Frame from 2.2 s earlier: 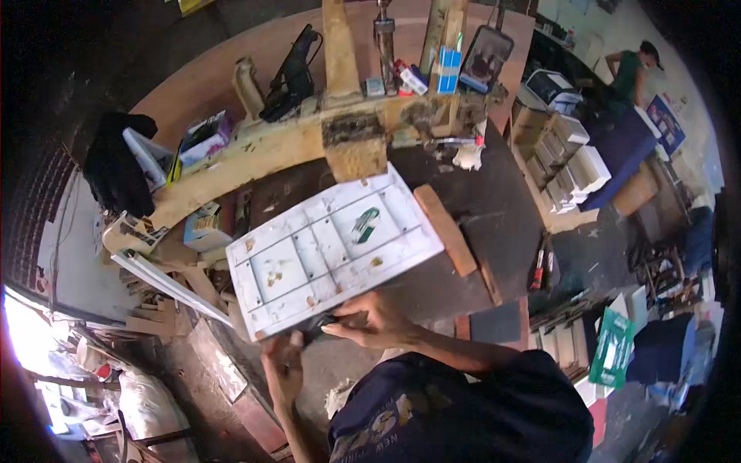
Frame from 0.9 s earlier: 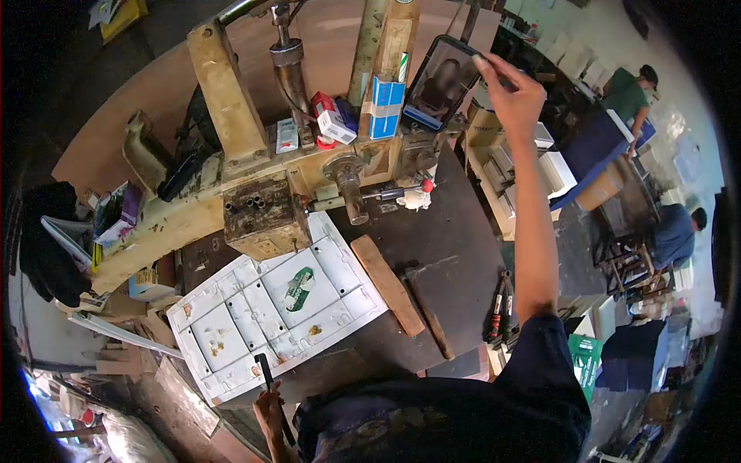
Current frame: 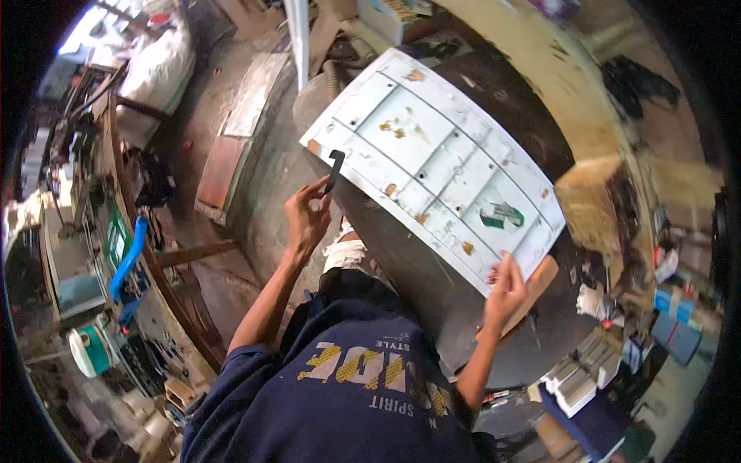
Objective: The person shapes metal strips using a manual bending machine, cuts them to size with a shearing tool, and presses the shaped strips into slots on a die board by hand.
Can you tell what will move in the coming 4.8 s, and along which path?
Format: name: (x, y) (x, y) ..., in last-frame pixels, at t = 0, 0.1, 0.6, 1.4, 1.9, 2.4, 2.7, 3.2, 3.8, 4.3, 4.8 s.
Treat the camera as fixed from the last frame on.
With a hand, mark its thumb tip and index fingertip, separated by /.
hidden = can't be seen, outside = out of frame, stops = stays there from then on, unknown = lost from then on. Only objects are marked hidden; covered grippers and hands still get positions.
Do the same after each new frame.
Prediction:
hooked metal strip: (331, 178) (330, 175) (342, 161) (339, 162) (341, 163) (340, 162) (346, 162) (357, 243) (291, 251) (166, 222) (88, 269)
left hand: (326, 199)/(327, 180) (326, 192)/(329, 173) (335, 192)/(339, 164) (330, 191)/(335, 165) (331, 196)/(337, 166) (330, 195)/(336, 164) (327, 198)/(334, 164) (336, 247)/(347, 228) (272, 256)/(290, 237) (160, 237)/(152, 206) (95, 277)/(82, 267)
right hand: (505, 260)/(500, 254) (454, 232)/(454, 223) (357, 150)/(350, 141) (356, 152)/(348, 142) unknown

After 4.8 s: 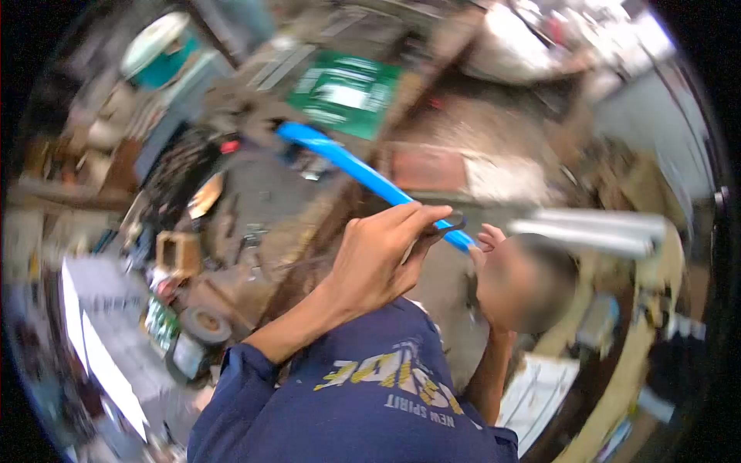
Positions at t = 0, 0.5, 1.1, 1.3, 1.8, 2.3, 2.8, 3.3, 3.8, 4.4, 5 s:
hooked metal strip: (442, 229) (207, 98) (223, 102) (224, 102) (224, 101) (224, 102) (225, 102) (229, 97) (322, 210) (518, 432) hidden
blue bending machine lever: (368, 179) (353, 172) (360, 181) (365, 187) (361, 184) (362, 186) (367, 191) (359, 185) (364, 178) hidden hidden
left hand: (421, 240)/(446, 209) (209, 101)/(205, 93) (223, 108)/(222, 97) (223, 108)/(223, 97) (222, 109)/(222, 98) (217, 108)/(223, 96) (211, 107)/(219, 99) (221, 97)/(226, 95) (257, 52)/(264, 57) (513, 420)/(516, 421) (509, 351)/(507, 351)
right hand: (476, 253)/(489, 226) (382, 193)/(404, 201) (366, 177)/(401, 189) (375, 189)/(401, 192) (369, 183)/(394, 194) (369, 182)/(390, 195) (374, 192)/(394, 197) (370, 183)/(389, 189) (347, 168)/(376, 160) (515, 443)/(524, 438) outside

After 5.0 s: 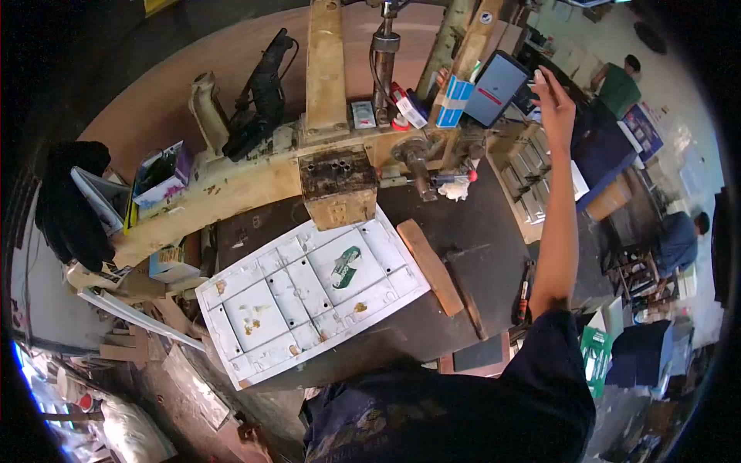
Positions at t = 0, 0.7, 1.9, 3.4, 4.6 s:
hooked metal strip: hidden hidden (261, 384) (260, 369) (273, 357)
long wooden block: (430, 266) (430, 266) (405, 257) (353, 284) (351, 292)
left hand: (248, 422)/(250, 425) (281, 430)/(283, 434) (259, 387)/(252, 378) (270, 381)/(257, 371) (273, 362)/(271, 359)
right hand: (541, 77)/(542, 68) (559, 98)/(555, 92) (412, 286)/(421, 258) (370, 310)/(370, 284) (490, 273)/(492, 260)

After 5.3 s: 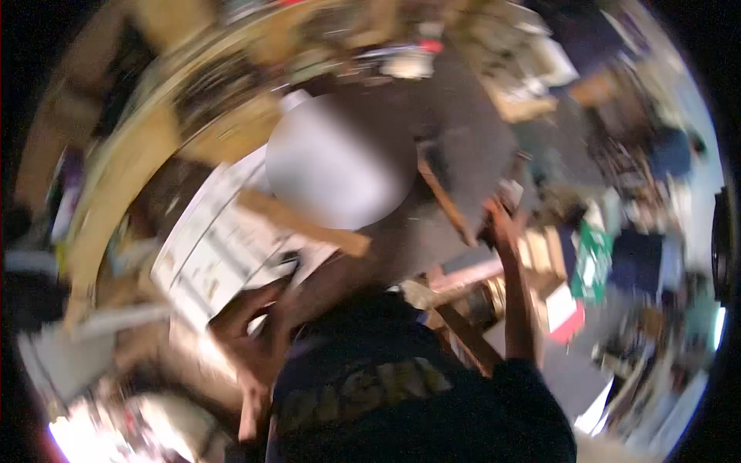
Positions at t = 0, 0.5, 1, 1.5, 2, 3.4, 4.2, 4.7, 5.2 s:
hooked metal strip: (289, 269) (303, 320) (294, 334) (291, 335) (287, 324) (229, 352) (233, 337) stops
red-handled pincers: (505, 204) (367, 285) (357, 297) (373, 289) (358, 283) (417, 221) stops
left hand: (280, 296)/(276, 284) (298, 334)/(286, 323) (300, 347)/(285, 341) (297, 349)/(283, 340) (288, 334)/(273, 317) (247, 360)/(198, 352) (245, 343)/(234, 340) (249, 343)/(235, 340) (251, 344)/(237, 340)
right hand: (487, 201)/(479, 206) (381, 306)/(340, 270) (354, 310)/(320, 288) (357, 312)/(351, 300) (366, 294)/(348, 271) (245, 287)/(216, 274) (225, 325)/(218, 332) stops

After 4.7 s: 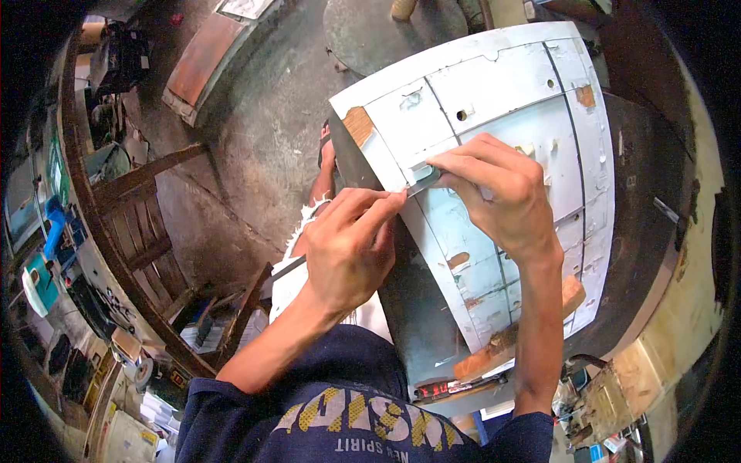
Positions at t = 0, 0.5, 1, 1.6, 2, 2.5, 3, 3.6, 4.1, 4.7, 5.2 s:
hooked metal strip: (415, 188) (414, 189) (413, 187) (246, 458) hidden (36, 296) (47, 285) (50, 273) stops
blue bending machine lever: (54, 228) (54, 228) (54, 228) (54, 228) (54, 228) (68, 222) (72, 217) (86, 203) stops
left hand: (383, 214)/(405, 193) (379, 217)/(401, 193) (377, 219)/(402, 195) (215, 428)/(180, 457) unknown
right hand: (451, 177)/(441, 160) (449, 178)/(439, 157) (451, 177)/(439, 157) (348, 418)/outside unknown

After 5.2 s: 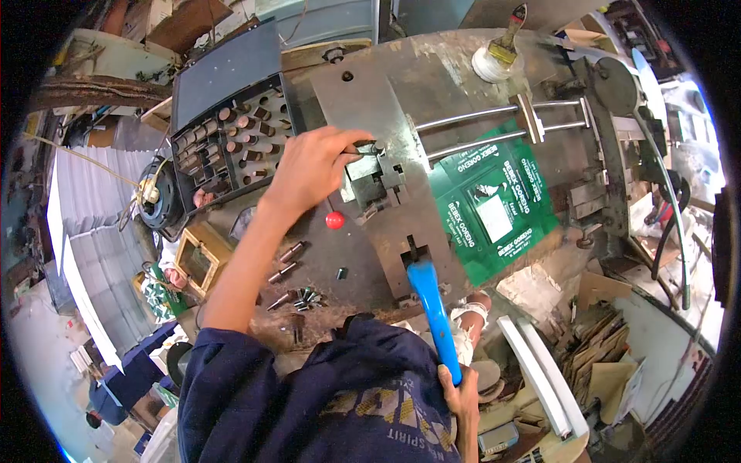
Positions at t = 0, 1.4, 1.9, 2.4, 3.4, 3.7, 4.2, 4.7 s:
hooked metal strip: (367, 148) hidden hidden hidden outside outside outside outside
blue bending machine lever: (437, 318) (448, 339) hidden hidden hidden hidden hidden hidden
left hand: (347, 155)/(365, 136) (379, 104)/(372, 106) unknown

